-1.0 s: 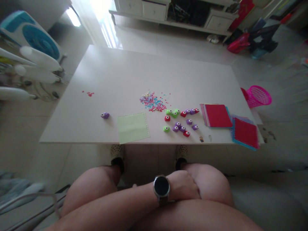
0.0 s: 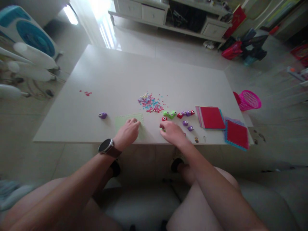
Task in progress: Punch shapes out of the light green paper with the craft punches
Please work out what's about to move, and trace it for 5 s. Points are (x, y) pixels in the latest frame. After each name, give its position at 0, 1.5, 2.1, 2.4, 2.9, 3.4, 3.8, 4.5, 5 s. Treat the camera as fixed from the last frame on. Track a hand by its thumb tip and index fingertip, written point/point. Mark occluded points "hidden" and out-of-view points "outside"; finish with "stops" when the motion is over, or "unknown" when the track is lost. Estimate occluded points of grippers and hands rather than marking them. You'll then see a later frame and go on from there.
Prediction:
light green paper sheet: (129, 127) (133, 134) (134, 133) (134, 133) (134, 134) (135, 134) (138, 140) (137, 144) (139, 142)
red craft punch: (165, 119) (165, 119) (165, 119) (165, 119) (165, 119) (165, 119) (163, 120) (159, 129) (158, 128)
left hand: (136, 129)/(140, 127) (141, 136)/(143, 130) (143, 138)/(144, 127) (142, 137)/(145, 128) (141, 137)/(144, 128) (142, 137)/(144, 129) (141, 135)/(141, 133) (141, 136)/(141, 132) (143, 133)/(146, 127)
right hand: (161, 130)/(160, 129) (170, 128)/(166, 127) (161, 132)/(158, 133) (166, 127)/(164, 128) (158, 133)/(157, 133) (156, 134)/(156, 134) (161, 130)/(160, 121) (161, 130)/(158, 131) (159, 129)/(158, 130)

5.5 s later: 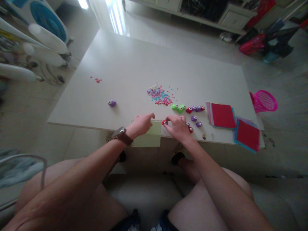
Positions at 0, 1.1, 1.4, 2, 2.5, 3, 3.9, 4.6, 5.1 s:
light green paper sheet: (147, 133) (149, 138) (148, 139) (147, 139) (147, 139) (147, 138) (145, 134) (144, 134) (143, 128)
red craft punch: (165, 122) (163, 126) (163, 126) (162, 126) (162, 126) (166, 122) (167, 122) (171, 120) (173, 120)
left hand: (150, 124)/(154, 119) (151, 127)/(153, 128) (154, 129)/(153, 128) (161, 125)/(153, 128) (161, 124)/(153, 125) (156, 125)/(153, 126) (150, 127)/(152, 126) (151, 131)/(152, 129) (151, 133)/(152, 120)

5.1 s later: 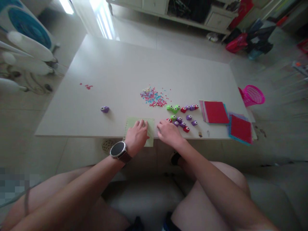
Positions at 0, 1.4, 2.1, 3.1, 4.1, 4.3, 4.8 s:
light green paper sheet: (139, 132) (139, 130) (139, 131) (140, 136) (143, 136) stops
purple craft punch: (176, 123) (176, 123) (176, 123) (166, 128) (160, 126) (159, 127) (159, 129)
left hand: (147, 135)/(148, 123) (150, 137)/(148, 123) (150, 135)/(148, 123) (146, 131)/(148, 124) (149, 127)/(152, 123) stops
right hand: (159, 130)/(159, 129) (157, 133)/(156, 131) (161, 129)/(160, 128) (169, 128)/(167, 127) (162, 127)/(162, 127) (161, 128)/(161, 129) (161, 129)/(160, 130)

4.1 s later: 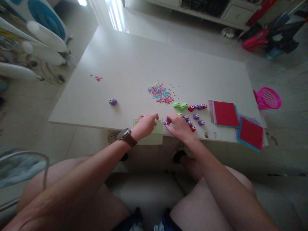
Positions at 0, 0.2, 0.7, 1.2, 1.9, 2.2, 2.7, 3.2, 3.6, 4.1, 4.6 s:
purple craft punch: (166, 123) (165, 124) (165, 126) (164, 126) (163, 126) (163, 126) (167, 124) (173, 119) (171, 121) hidden hidden
left hand: (154, 123)/(157, 120) (155, 124)/(158, 120) (155, 124)/(159, 120) (155, 124)/(157, 126) (157, 124)/(157, 126) (158, 124)/(157, 126) (155, 126)/(157, 125) stops
right hand: (167, 124)/(168, 125) (167, 125)/(167, 126) (166, 127)/(165, 127) (165, 125)/(164, 126) (163, 126)/(164, 125) (164, 126)/(165, 125) (166, 124)/(167, 122) (176, 120)/(173, 119) (172, 124)/(167, 121) (170, 122)/(164, 117) (168, 119)/(165, 113)

